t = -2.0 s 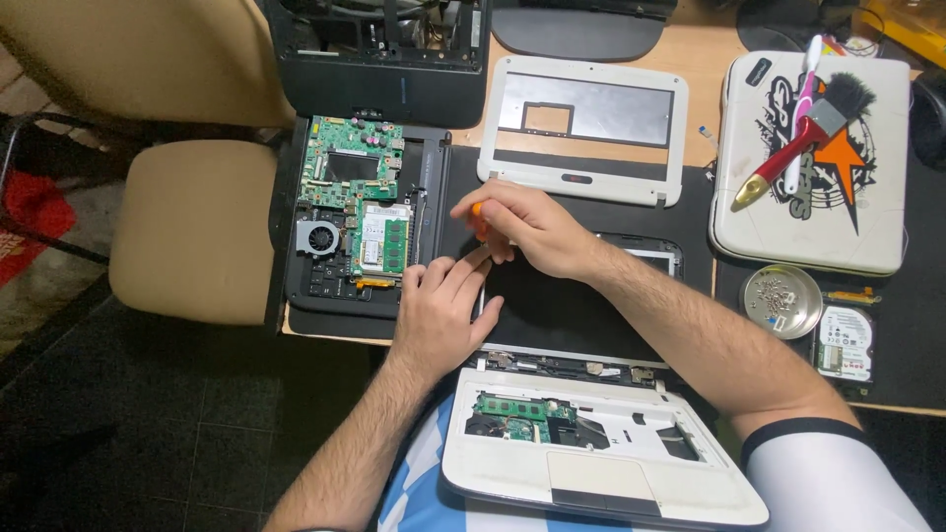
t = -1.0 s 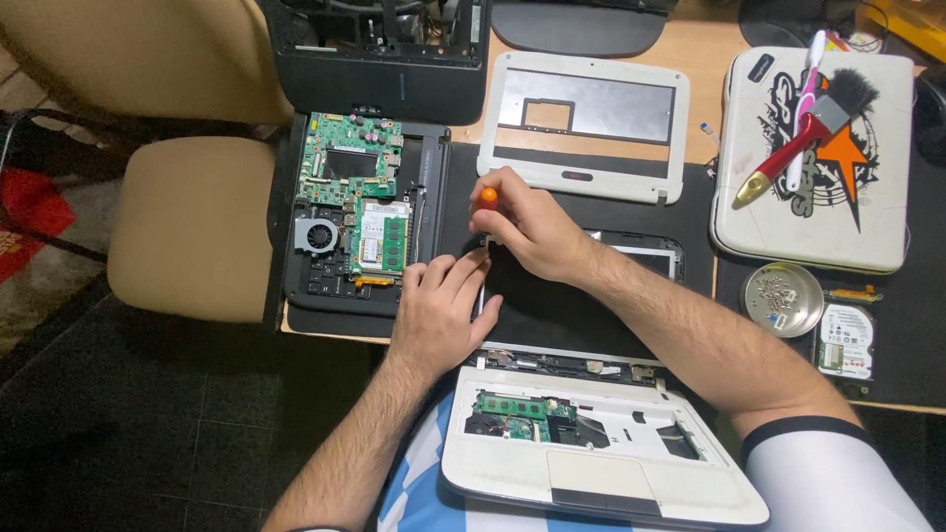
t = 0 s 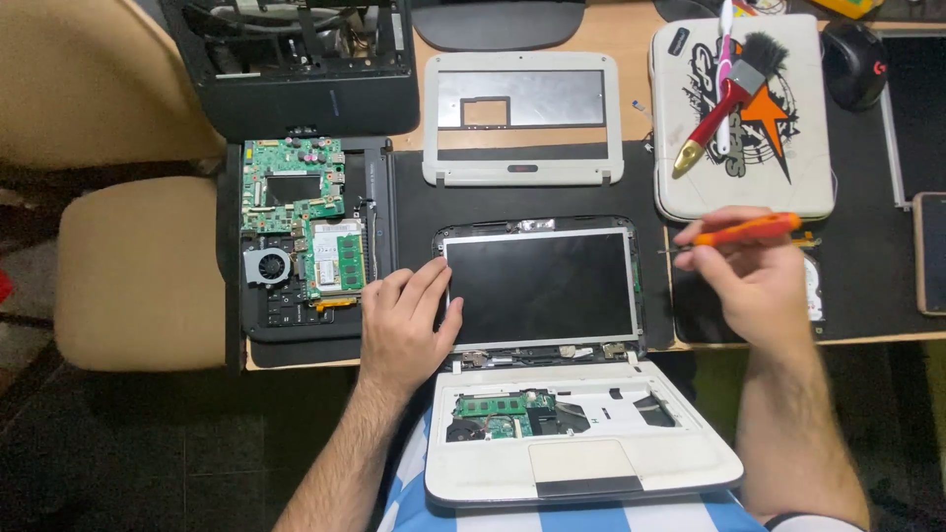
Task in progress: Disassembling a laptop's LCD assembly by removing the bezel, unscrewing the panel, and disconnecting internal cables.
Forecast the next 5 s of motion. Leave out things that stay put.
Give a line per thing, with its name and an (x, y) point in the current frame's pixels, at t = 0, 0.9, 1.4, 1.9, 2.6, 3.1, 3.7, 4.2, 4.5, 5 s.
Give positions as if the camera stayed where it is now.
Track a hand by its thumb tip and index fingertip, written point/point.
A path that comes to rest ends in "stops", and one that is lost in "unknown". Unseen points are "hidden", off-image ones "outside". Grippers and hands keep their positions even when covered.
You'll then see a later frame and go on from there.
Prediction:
orange and red screwdriver: (732, 233) (578, 278) (442, 299) (443, 319) (438, 327) (433, 335) (431, 338) (426, 329) (436, 332) (420, 329)
left hand: (458, 298)/(448, 272) (438, 338)/(439, 332) (428, 356)/(440, 347) (433, 355)/(443, 347) (434, 359)/(427, 366) (439, 354)/(431, 356) (443, 352)/(432, 357) (445, 354)/(439, 352) stops
right hand: (696, 249)/(703, 225) (559, 293)/(561, 262) (443, 321)/(426, 268) (447, 336)/(425, 308) (426, 352)/(413, 356) (427, 371)/(418, 332) (423, 361)/(420, 338) (423, 342)/(420, 337) (426, 355)/(417, 330) (419, 328)/(411, 344)

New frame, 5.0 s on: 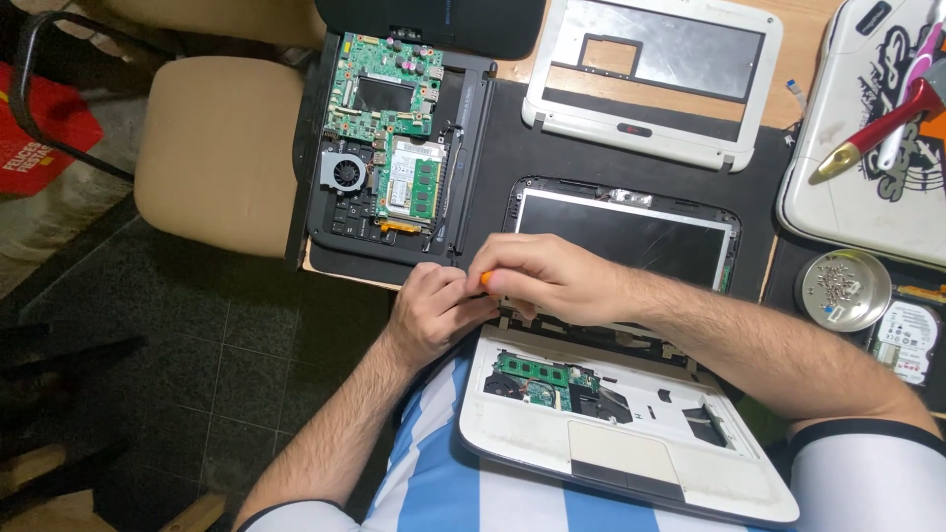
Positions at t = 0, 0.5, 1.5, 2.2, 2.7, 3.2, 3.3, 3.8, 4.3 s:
orange and red screwdriver: (486, 279) (492, 256) outside (773, 342) (765, 343) (761, 359) (756, 357) (774, 359) (763, 357)
left hand: (498, 306)/(495, 304) (500, 306)/(496, 302) (520, 318)/(510, 304) (610, 305)/(628, 282) (603, 326)/(633, 251) stops
right hand: (486, 278)/(472, 292) (493, 264)/(471, 257) (931, 307)/(931, 315) (735, 341)/(776, 319) (724, 343)/(769, 321) (729, 352)/(769, 338) (759, 373)/(755, 347) (778, 368)/(781, 350) (806, 361)/(753, 359)

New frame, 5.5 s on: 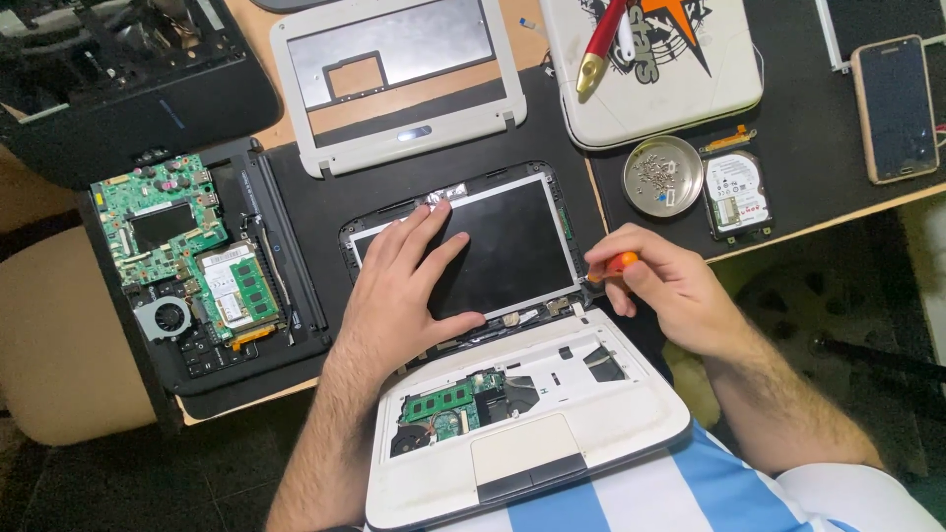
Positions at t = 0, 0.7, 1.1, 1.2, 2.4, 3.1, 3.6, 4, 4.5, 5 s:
orange and red screwdriver: (612, 267) (686, 223) (762, 147) (767, 141) (714, 246) (671, 179) (632, 174) (626, 175) (613, 175) (608, 176)
LCD panel with silver frame: (469, 257) (469, 257) (469, 257) (469, 257) (469, 257) (436, 223) (436, 221) (439, 204) stops
white netbook laptop: (504, 352) (504, 352) (504, 352) (504, 352) (507, 358) (478, 321) (478, 315) (471, 303) (466, 298) (469, 294)
left hand: (482, 318)/(467, 237) (478, 317)/(464, 237) (479, 319)/(463, 240) (480, 314)/(457, 244) (349, 351)/(311, 282) (325, 322)/(288, 276) (368, 294)/(293, 231) (360, 287)/(283, 208) (382, 225)/(312, 154) (353, 192)/(323, 163)
right hand: (626, 261)/(592, 260) (729, 210)/(703, 197) (714, 150)/(722, 149) (727, 146)/(741, 142) (710, 258)/(666, 263) (666, 189)/(629, 195) (612, 184)/(598, 194) (606, 188)/(590, 194) (587, 185)/(583, 196) (556, 233)/(590, 210)

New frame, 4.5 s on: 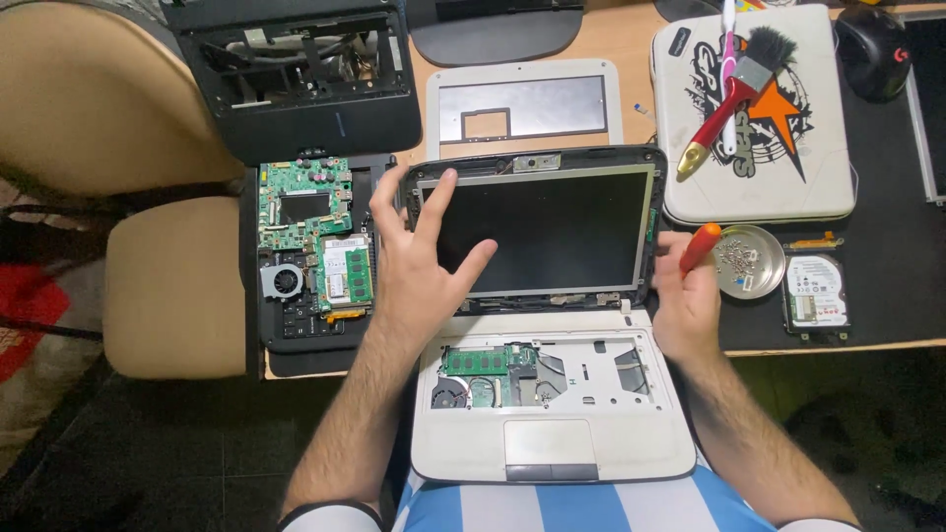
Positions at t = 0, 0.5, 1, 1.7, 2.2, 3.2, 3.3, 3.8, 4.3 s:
orange and red screwdriver: (698, 248) (691, 249) (691, 255) (717, 246) (743, 308) (725, 330) (731, 324) (647, 293) (638, 281)
LCD panel with silver frame: (534, 232) (537, 232) (539, 237) (540, 250) (547, 325) (540, 350) stops
left hand: (489, 241)/(454, 172) (475, 209)/(460, 180) (480, 198)/(455, 194) (441, 252)/(442, 225) (410, 329)/(432, 310) (409, 329)/(424, 326) (460, 334)/(448, 316) (557, 295)/(548, 290) (556, 296)/(551, 289)
right hand: (672, 252)/(665, 261) (629, 290)/(668, 276) (627, 290)/(664, 275) (648, 264)/(691, 275) (664, 326)/(720, 326) (661, 353)/(710, 346) (712, 327)/(705, 345) (614, 306)/(637, 285) (601, 293)/(636, 264)

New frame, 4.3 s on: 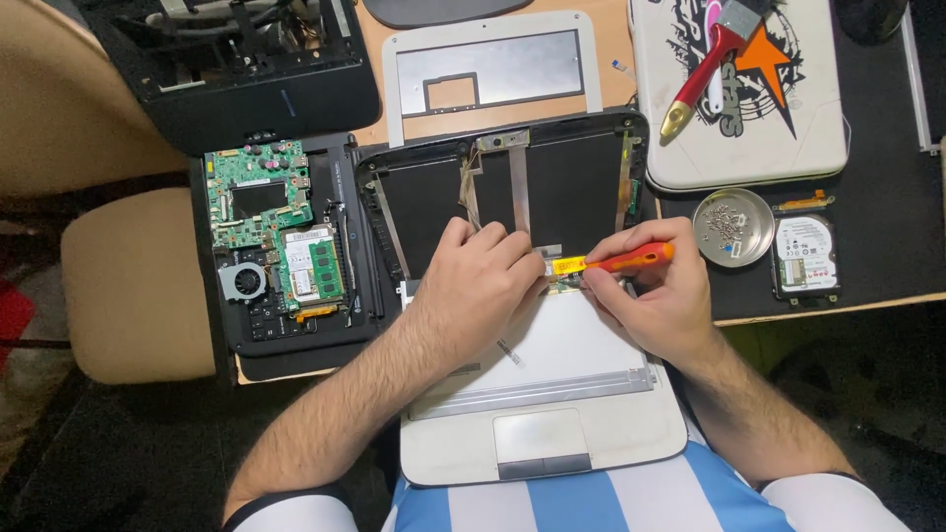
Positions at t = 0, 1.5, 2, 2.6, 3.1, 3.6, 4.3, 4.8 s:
orange and red screwdriver: (624, 262) (670, 246) (657, 252) stops
LCD panel with silver frame: (526, 340) (526, 340) (528, 340) (534, 299) (535, 289) (532, 300) (567, 314) (605, 311)
left hand: (539, 280)/(532, 272) (399, 318)/(413, 311) (411, 330)/(413, 321) (413, 326)/(407, 318) (421, 328)/(429, 317) (421, 338)/(434, 296) (456, 335)/(470, 310) (471, 325)/(487, 289)
right hand: (586, 275)/(621, 242) (664, 275)/(677, 194) (642, 296)/(634, 272) (652, 298)/(657, 288) (659, 304)/(676, 233) (649, 312)/(673, 238) (585, 399)/(549, 292) (585, 383)/(577, 281)

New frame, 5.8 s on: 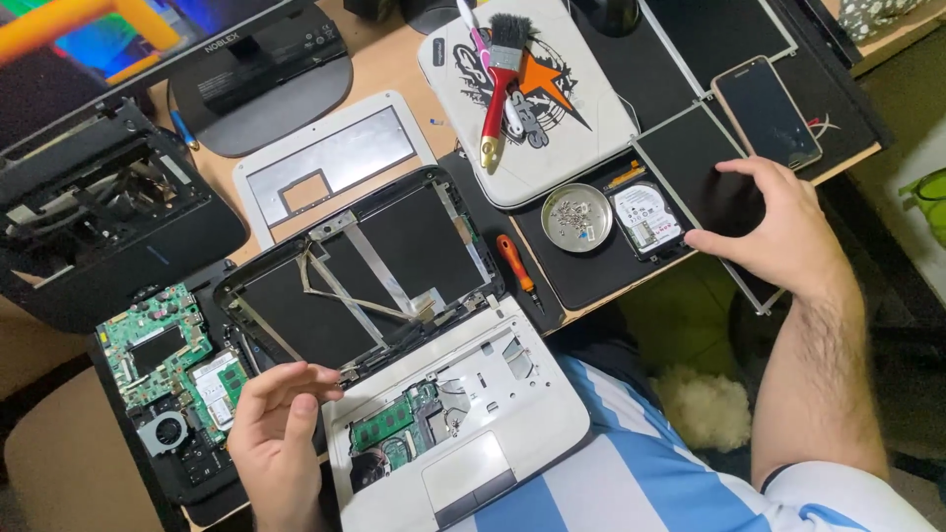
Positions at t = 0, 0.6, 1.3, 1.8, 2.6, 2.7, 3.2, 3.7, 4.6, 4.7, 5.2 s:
LCD panel with silver frame: (712, 199) (712, 184) (724, 159) (719, 156) (688, 171) stops
white netbook laptop: (423, 353) (423, 353) (423, 353) (423, 353) (421, 360) (419, 360) (391, 316) (385, 305) stops
smartphone in pinkish case: (766, 114) (775, 108) (798, 95) (720, 118) (720, 118) (720, 118) (720, 118) (720, 118) hidden hidden hidden
left hand: (304, 392)/(304, 368) (307, 389)/(307, 367) (312, 387)/(313, 364) (319, 387)/(317, 368) (323, 401)/(284, 358) (317, 405)/(281, 358) (316, 366)/(248, 320) (328, 345)/(245, 312) (401, 336)/(314, 286) (401, 338)/(314, 285) (353, 335)/(300, 305)
right hand: (693, 240)/(717, 171) (685, 221)/(714, 155) (680, 197)/(722, 134) (679, 192)/(714, 138) (509, 324)/(503, 240) (508, 325)/(500, 244) (490, 339)/(482, 220) (451, 326)/(466, 222) (409, 371)/(391, 269) (411, 370)/(393, 268) (425, 335)/(423, 261)

